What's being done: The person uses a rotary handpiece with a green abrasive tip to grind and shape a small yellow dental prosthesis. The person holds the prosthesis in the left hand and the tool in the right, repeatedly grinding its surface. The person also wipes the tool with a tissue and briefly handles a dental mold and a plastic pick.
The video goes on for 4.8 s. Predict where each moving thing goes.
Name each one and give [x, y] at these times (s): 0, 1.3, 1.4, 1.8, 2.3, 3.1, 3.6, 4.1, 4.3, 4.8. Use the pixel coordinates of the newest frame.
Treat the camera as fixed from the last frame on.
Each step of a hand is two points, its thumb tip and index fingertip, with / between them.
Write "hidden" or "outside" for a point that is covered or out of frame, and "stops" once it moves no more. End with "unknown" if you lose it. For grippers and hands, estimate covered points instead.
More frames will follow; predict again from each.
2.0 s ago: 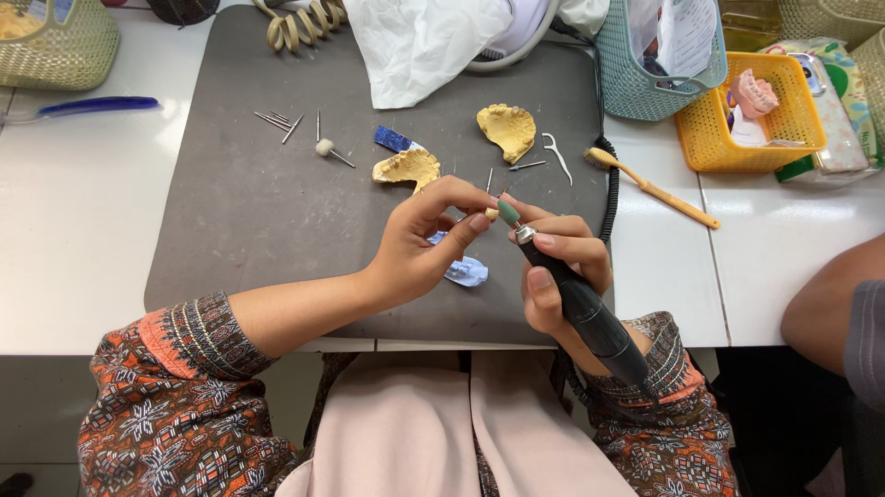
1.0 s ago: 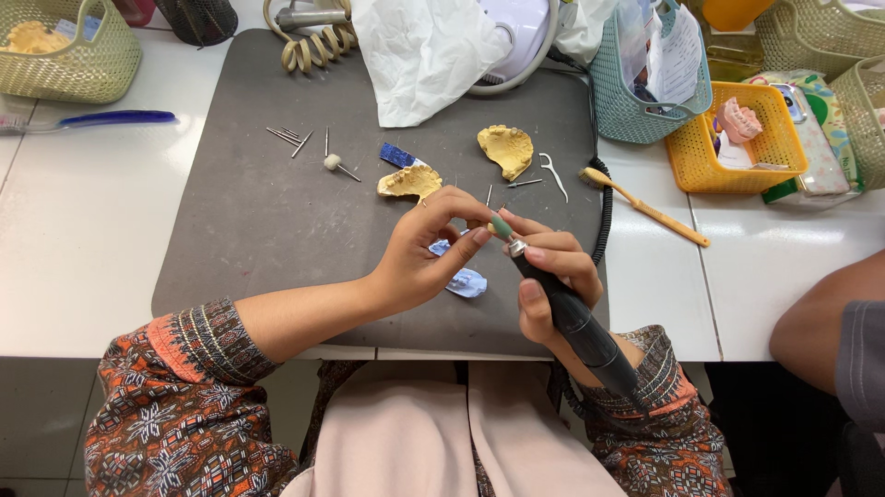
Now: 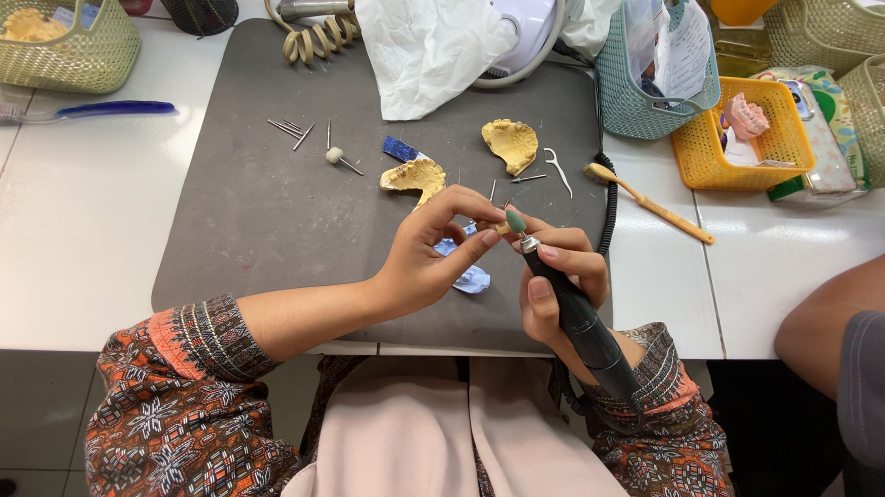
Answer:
black rotary handpiece with green tip: [578, 318] [669, 326] [721, 323] [672, 286] [696, 257] [792, 362] [763, 353] [747, 355] [759, 357] [744, 365]
small yellow tooth prosthesis: [501, 228] [541, 234] [546, 230] [555, 171] [580, 125] [638, 218] [638, 216] [625, 220] [636, 228] [627, 229]
left hand: [492, 240]/[497, 218] [536, 248]/[540, 227] [539, 243]/[543, 225] [541, 186]/[541, 168] [575, 139]/[578, 114] [630, 238]/[632, 203] [627, 239]/[628, 208] [621, 240]/[620, 213] [628, 250]/[632, 217] [629, 251]/[628, 222]
right hand: [540, 280]/[548, 251] [632, 274]/[645, 241] [705, 289]/[723, 248] [627, 235]/[627, 208] [650, 191]/[657, 156] [748, 330]/[764, 271] [709, 308]/[720, 259] [690, 317]/[695, 271] [707, 311]/[718, 265] [691, 326]/[698, 282]

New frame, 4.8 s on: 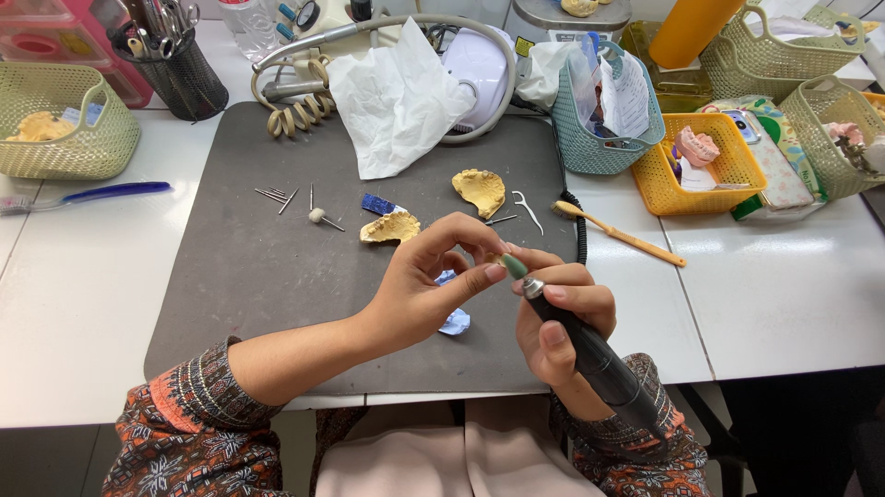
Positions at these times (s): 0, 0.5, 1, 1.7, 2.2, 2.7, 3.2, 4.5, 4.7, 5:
black rotary handpiece with green tip: [590, 352] [588, 347] [585, 327] [591, 311] [584, 320] [574, 336] [566, 338] [565, 353] stops
small yellow tooth prosthesis: [498, 261] [496, 254] [488, 237] [495, 217] [481, 219] [482, 233] [482, 239] [485, 247] [479, 247] [486, 252]
left hand: [499, 276]/[500, 256] [494, 268]/[495, 246] [484, 253]/[489, 232] [486, 233]/[494, 212] [478, 232]/[485, 213] [471, 242]/[484, 228] [475, 250]/[482, 233] [479, 261]/[482, 240] stops
right hand: [555, 328]/[554, 294] [551, 314]/[552, 279] [547, 293]/[548, 258] [558, 278]/[563, 236] [540, 287]/[540, 250] [539, 298]/[546, 261] [529, 299]/[537, 264] [533, 314]/[541, 279] [528, 320]/[536, 285] [536, 320]/[543, 283]

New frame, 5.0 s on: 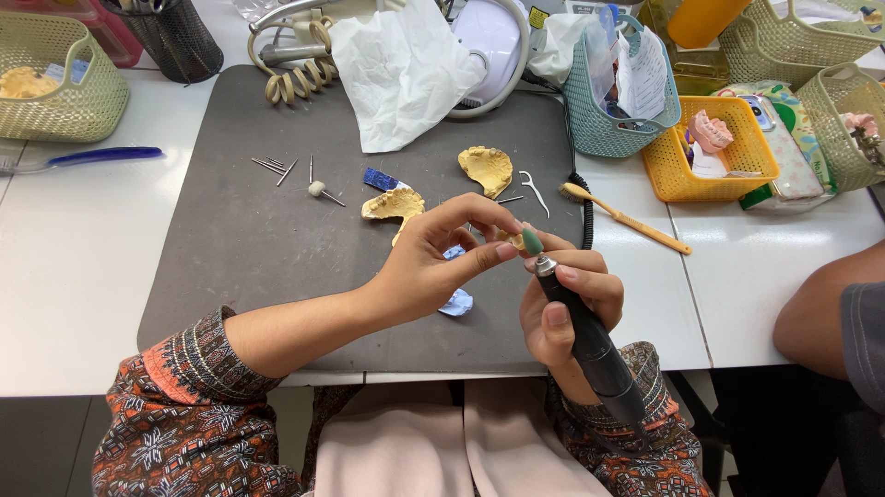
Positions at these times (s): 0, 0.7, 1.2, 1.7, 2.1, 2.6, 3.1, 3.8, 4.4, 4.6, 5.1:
black rotary handpiece with green tip: [590, 341] [600, 340] [599, 345] [597, 345] [592, 346] [583, 351] [601, 336] [612, 327] [615, 331] stops
small yellow tooth prosthesis: [516, 242] [516, 244] [511, 243] [514, 246] [512, 244] [506, 242] [500, 216] [418, 140] [406, 149] [400, 149] [431, 156]
left hand: [508, 252]/[515, 233] [507, 255]/[516, 233] [505, 254]/[516, 231] [503, 253]/[514, 233] [501, 252]/[512, 233] [500, 254]/[511, 235] [488, 225]/[502, 210] [404, 161]/[414, 140] [393, 171]/[394, 142] [391, 174]/[384, 145] [417, 184]/[418, 153]
right hand: [562, 306]/[569, 272] [571, 306]/[575, 266] [562, 314]/[563, 273] [566, 312]/[569, 272] [561, 314]/[567, 274] [553, 319]/[556, 278] [578, 289]/[593, 248] [592, 284]/[615, 245] [597, 283]/[613, 248] [594, 283]/[614, 247] [600, 279]/[619, 243]

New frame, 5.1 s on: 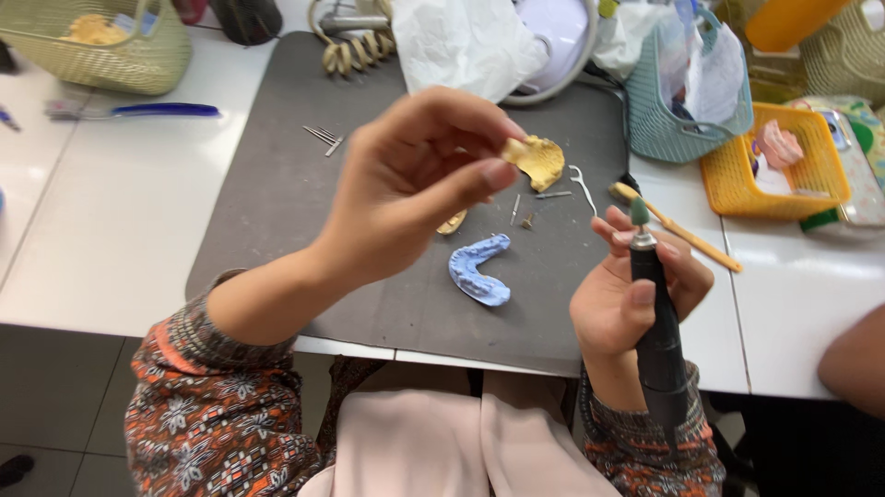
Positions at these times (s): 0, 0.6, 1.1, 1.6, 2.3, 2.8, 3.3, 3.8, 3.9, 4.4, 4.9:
black rotary handpiece with green tip: [658, 331] [646, 293] [570, 319] [554, 335] [556, 339] [559, 344] [558, 329] [474, 267] [466, 262] [471, 266] [525, 273]
small yellow tooth prosthesis: [513, 150] [422, 133] [468, 229] [469, 263] [467, 271] [476, 270] [480, 295] [473, 292] [463, 291] [469, 309] [469, 299]
left hand: [497, 175]/[501, 147] [422, 139]/[424, 135] [464, 237]/[466, 224] [462, 270]/[467, 258] [461, 279]/[466, 264] [469, 281]/[473, 265] [468, 302]/[475, 298] [466, 295]/[474, 292] [459, 293]/[466, 290] [464, 317]/[470, 309] [457, 309]/[460, 301]
right hand: [645, 284]/[668, 251] [630, 242]/[653, 213] [530, 281]/[532, 250] [512, 299]/[513, 270] [514, 299]/[513, 273] [516, 311]/[516, 283] [517, 274]/[534, 254] [515, 220]/[528, 188] [545, 201]/[578, 170] [494, 258]/[467, 237] [507, 236]/[537, 239]

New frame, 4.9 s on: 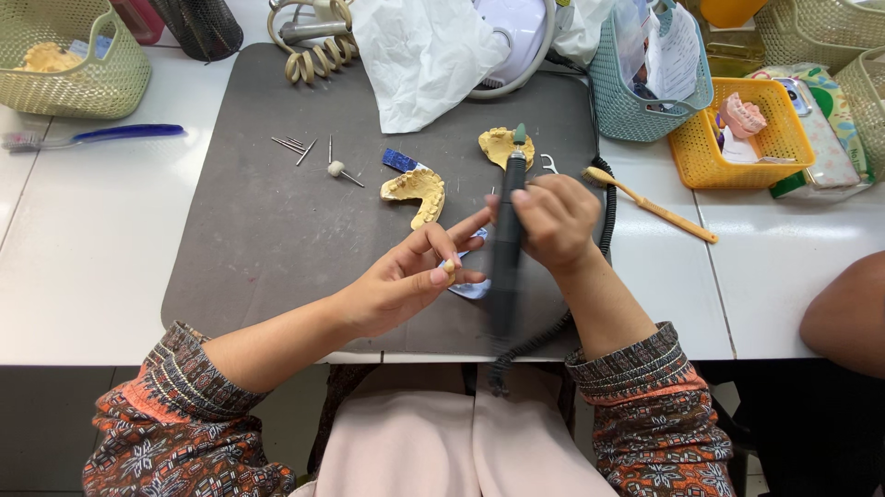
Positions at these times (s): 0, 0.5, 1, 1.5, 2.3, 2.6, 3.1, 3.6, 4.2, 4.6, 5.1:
black rotary handpiece with green tip: [507, 237] [578, 314] [585, 355] stops
small yellow tooth prosthesis: [449, 266] [466, 276] [468, 280] [464, 279] [466, 279] [466, 280] [460, 280] [465, 281] [466, 281] [460, 279] [467, 282]
left hand: [437, 278]/[440, 270] [459, 287]/[462, 270] [464, 292]/[466, 274] [461, 291]/[466, 273] [460, 293]/[460, 277] [458, 295]/[461, 278] stops
right hand: [484, 202]/[516, 197] [537, 301]/[553, 247] [538, 325]/[547, 294] [532, 322]/[538, 293] [531, 312]/[541, 285] [536, 319]/[543, 289] [531, 325]/[535, 299] [537, 323]/[542, 290] [537, 317]/[544, 287] [532, 325]/[534, 298] [537, 321]/[542, 289]

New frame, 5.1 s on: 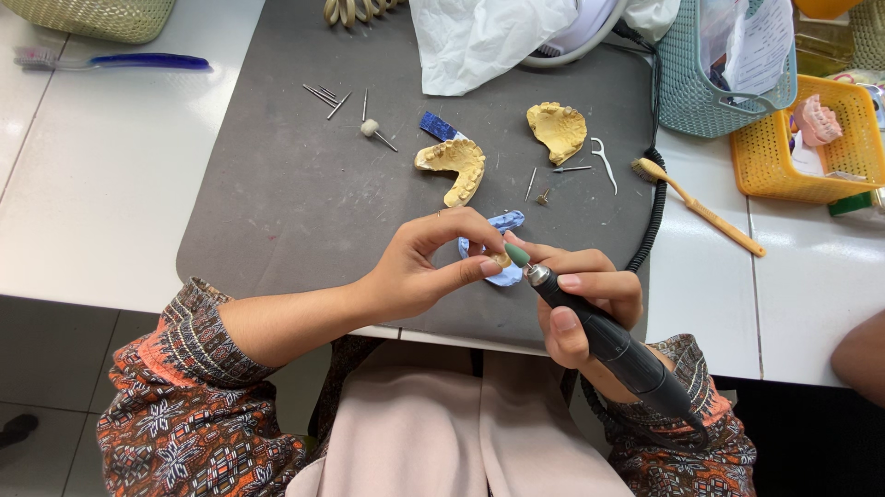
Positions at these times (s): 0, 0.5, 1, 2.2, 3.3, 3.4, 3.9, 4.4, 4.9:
right hand: [565, 305]/[574, 276] [562, 310]/[569, 283] [565, 306]/[574, 278] [557, 309]/[565, 281] [553, 314]/[567, 287] [549, 318]/[564, 291] [560, 309]/[574, 281] [569, 300]/[585, 273] [567, 308]/[577, 278]

